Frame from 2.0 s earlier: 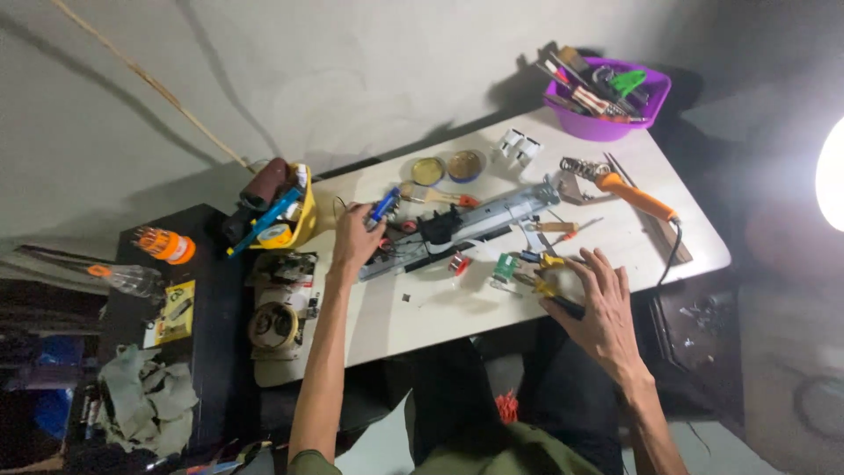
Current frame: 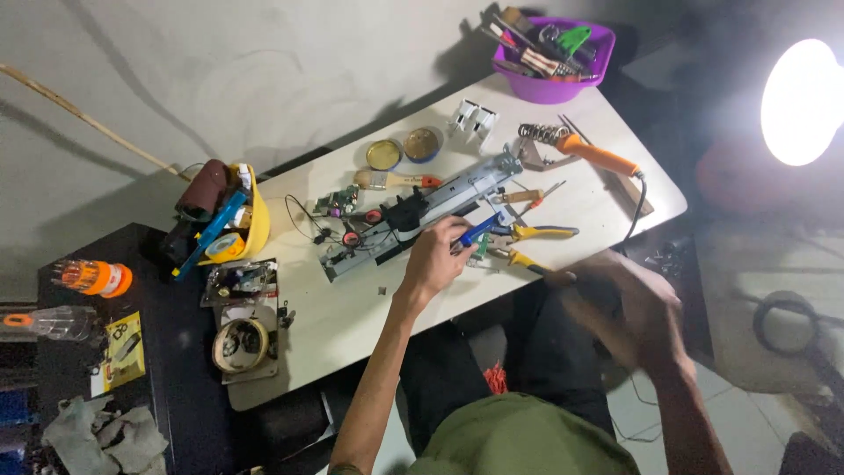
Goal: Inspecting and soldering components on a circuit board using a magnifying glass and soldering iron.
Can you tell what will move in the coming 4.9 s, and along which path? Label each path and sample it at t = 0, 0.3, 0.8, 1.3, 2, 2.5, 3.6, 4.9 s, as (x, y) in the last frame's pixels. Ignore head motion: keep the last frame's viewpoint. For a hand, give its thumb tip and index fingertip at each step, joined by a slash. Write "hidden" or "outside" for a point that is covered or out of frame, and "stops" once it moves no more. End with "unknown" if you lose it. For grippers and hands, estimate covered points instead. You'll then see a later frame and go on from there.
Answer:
blue desoldering pump: (477, 231) (477, 233) (480, 233) (466, 217) (457, 162) (458, 188) (434, 264) (454, 245)
small green circuit board with ribbon cable: (483, 245) (480, 249) (482, 248) (479, 247) (488, 220) stops
left hand: (477, 249)/(474, 230) (473, 250)/(473, 236) (475, 252)/(472, 237) (476, 235)/(469, 220) (467, 193)/(461, 180) (461, 213)/(455, 205) (455, 273)/(446, 266) (473, 248)/(464, 270)
right hand: (578, 311)/(578, 280) (528, 286)/(537, 234) (532, 283)/(543, 253) (530, 285)/(543, 246) (559, 195)/(585, 176) (544, 261)/(545, 250) (470, 246)/(469, 239) (521, 274)/(529, 257)

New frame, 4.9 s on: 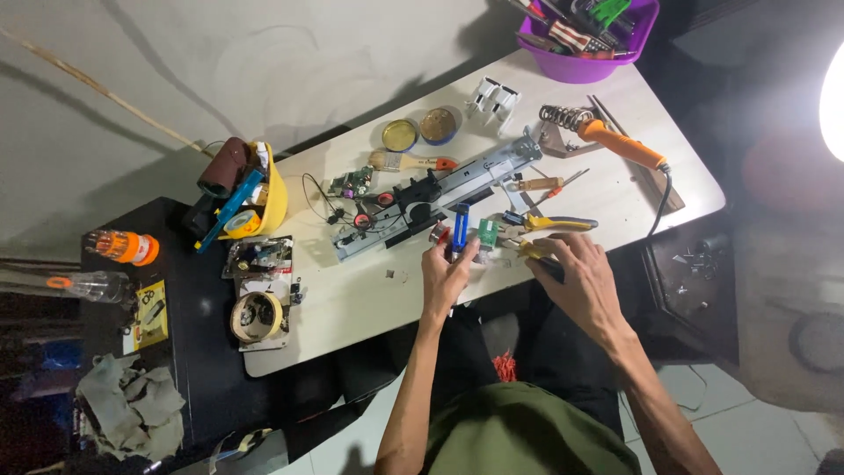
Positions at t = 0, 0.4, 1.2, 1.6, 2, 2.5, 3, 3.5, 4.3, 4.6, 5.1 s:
blue desoldering pump: (460, 231) (463, 229) (465, 229) (465, 231) (434, 251) (434, 222) (388, 269) (391, 238) (460, 208) (446, 215) (454, 234)
small green circuit board with ribbon cable: (488, 234) (488, 234) (494, 233) (491, 235) (489, 237) (460, 233) (481, 232) (484, 227) (503, 218) (502, 228) (480, 228)
left hand: (480, 236)/(470, 257) (483, 235)/(472, 257) (486, 235)/(471, 257) (486, 244)/(473, 260) (450, 261)/(448, 274) (449, 247)/(442, 238) (408, 279)/(403, 281) (410, 249)/(405, 245) (462, 226)/(460, 220) (460, 227)/(456, 228) (489, 246)/(473, 254)
right hand: (529, 264)/(539, 248) (529, 260)/(543, 244) (536, 263)/(545, 242) (537, 264)/(547, 242) (534, 265)/(546, 239) (522, 263)/(535, 219) (474, 246)/(470, 212) (470, 237)/(471, 224) (487, 228)/(483, 200) (480, 236)/(478, 203) (489, 239)/(474, 213)

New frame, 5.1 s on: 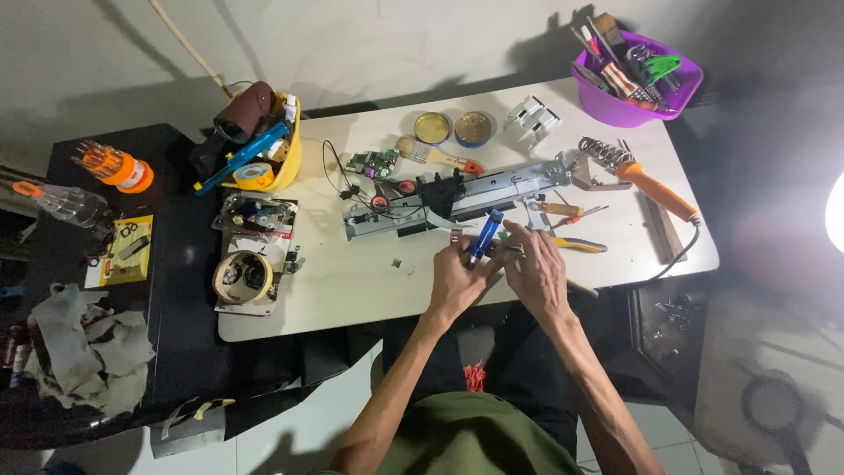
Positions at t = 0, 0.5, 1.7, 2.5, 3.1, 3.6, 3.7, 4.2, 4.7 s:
blue desoldering pump: (484, 237) (443, 202) (422, 176) (445, 170) (426, 168) (434, 170) (435, 171) (443, 176) (436, 172)
small green circuit board with ribbon cable: (504, 237) (513, 249) (511, 249) (485, 264) (491, 257) (491, 257) (491, 257) (482, 259) (495, 256)
red solder wire spool: (456, 237) (456, 237) (456, 237) (467, 223) (475, 212) (486, 151) (485, 151) (492, 150) (492, 150)
left hand: (518, 257)/(497, 261) (462, 219)/(454, 218) (424, 202)/(410, 194) (443, 190)/(428, 185) (431, 191)/(413, 185) (440, 199)/(420, 190) (440, 200)/(419, 189) (440, 202)/(431, 183) (434, 194)/(425, 179)
right hand: (510, 250)/(507, 222) (504, 247)/(505, 227) (499, 253)/(513, 223) (479, 243)/(480, 235) (478, 220)/(472, 208) (492, 146)/(496, 146) (491, 146)/(495, 145) (457, 259)/(466, 244) (474, 223)/(469, 211)

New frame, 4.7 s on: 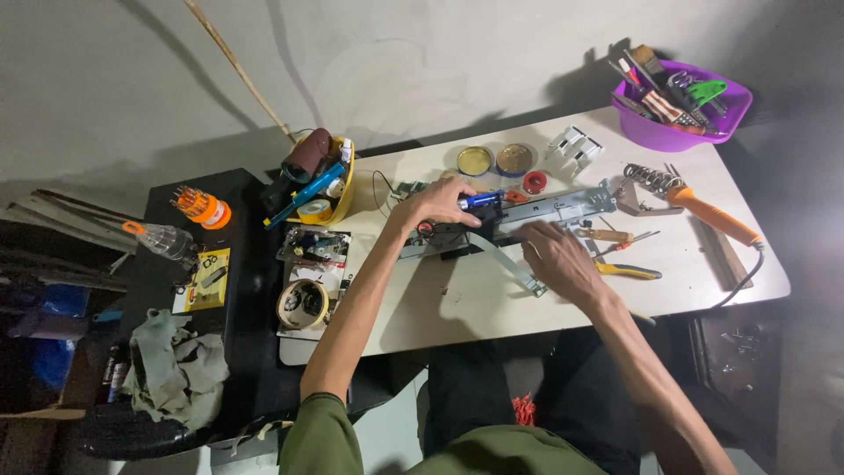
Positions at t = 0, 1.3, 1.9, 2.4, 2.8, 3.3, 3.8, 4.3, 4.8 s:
blue desoldering pump: (480, 201) (427, 200) (443, 205) (443, 212) (439, 212) (438, 215) (442, 216) (453, 235) (464, 248)
small green circuit board with ribbon cable: (539, 286) (539, 286) (539, 286) (539, 286) (539, 286) (553, 282) (551, 284) (560, 263) (564, 263)
left hand: (479, 221)/(469, 207) (432, 226)/(419, 214) (449, 231)/(437, 220) (442, 240)/(434, 226) (441, 240)/(428, 230) (441, 242)/(428, 232) (443, 244)/(430, 234) (450, 255)/(441, 243) (444, 263)/(447, 251)
right hand: (521, 249)/(516, 237) (517, 245)/(504, 199) (518, 245)/(508, 200) (509, 236)/(503, 196) (532, 237)/(527, 203) (551, 289)/(552, 268) (555, 292)/(548, 271) (557, 272)/(548, 256) (568, 279)/(565, 280)

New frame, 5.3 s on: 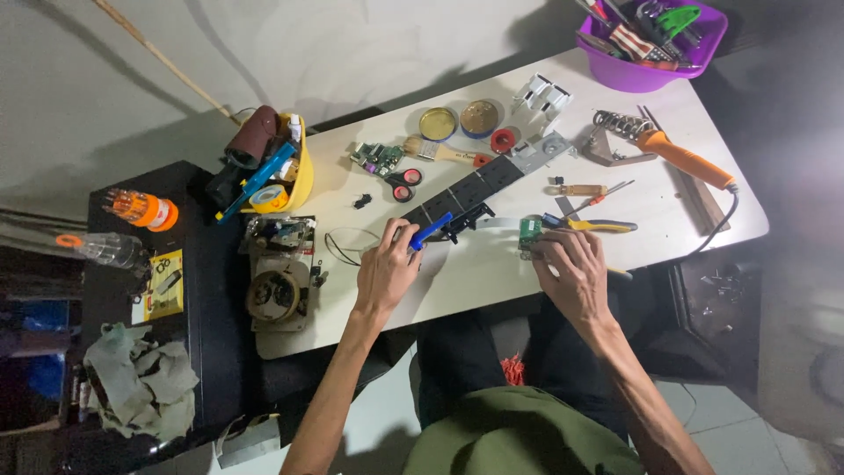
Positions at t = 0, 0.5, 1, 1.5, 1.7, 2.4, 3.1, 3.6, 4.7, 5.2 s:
blue desoldering pump: (430, 231) (516, 248) (501, 232) (507, 228) (505, 222) (510, 232) (509, 233) (508, 233) (551, 231) (542, 232)
small green circuit board with ribbon cable: (530, 234) (535, 237) (534, 237) (539, 225) (539, 223) (545, 238) (539, 240) (539, 241) (550, 247) (544, 244)
yellow-handled pliers: (583, 232) (583, 232) (612, 238) (613, 240) (613, 240) (618, 242) (607, 242) stops
left hand: (419, 249)/(417, 232) (537, 263)/(517, 247) (520, 253)/(519, 243) (538, 238)/(521, 243) (541, 234)/(520, 238) (545, 250)/(530, 241) (536, 253)/(525, 243) (536, 251)/(525, 245) (567, 267)/(545, 230) (522, 272)/(543, 230)
right hand: (539, 247)/(535, 249) (540, 253)/(543, 252) (573, 261)/(585, 241) (574, 265)/(587, 250) (574, 267)/(587, 251) (584, 268)/(598, 252) (580, 268)/(592, 249) stops

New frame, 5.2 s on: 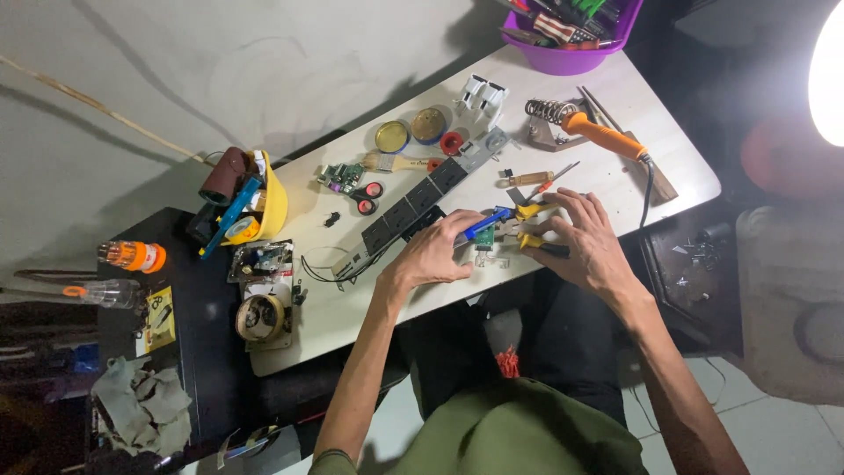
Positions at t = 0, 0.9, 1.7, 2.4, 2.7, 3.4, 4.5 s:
blue desoldering pump: (483, 226) (482, 221) (445, 209) (454, 211) (469, 215) (486, 224) (483, 219)
yellow-handled pliers: (531, 226) (536, 227) (558, 217) (558, 217) (538, 225) (537, 226) (532, 229)
long metal and black plastic chassis: (422, 202) (422, 202) (440, 186) (440, 189) (423, 205) stops
left hand: (468, 266)/(485, 223) (477, 253)/(482, 222) (438, 238)/(443, 215) (453, 244)/(461, 213) (468, 248)/(474, 215) (478, 254)/(485, 222) (474, 242)/(482, 219)
right hand: (530, 257)/(537, 232) (531, 257)/(538, 232) (466, 233)/(470, 215) (485, 237)/(487, 218) (540, 249)/(551, 226) (538, 259)/(548, 232) (537, 262)/(544, 237)

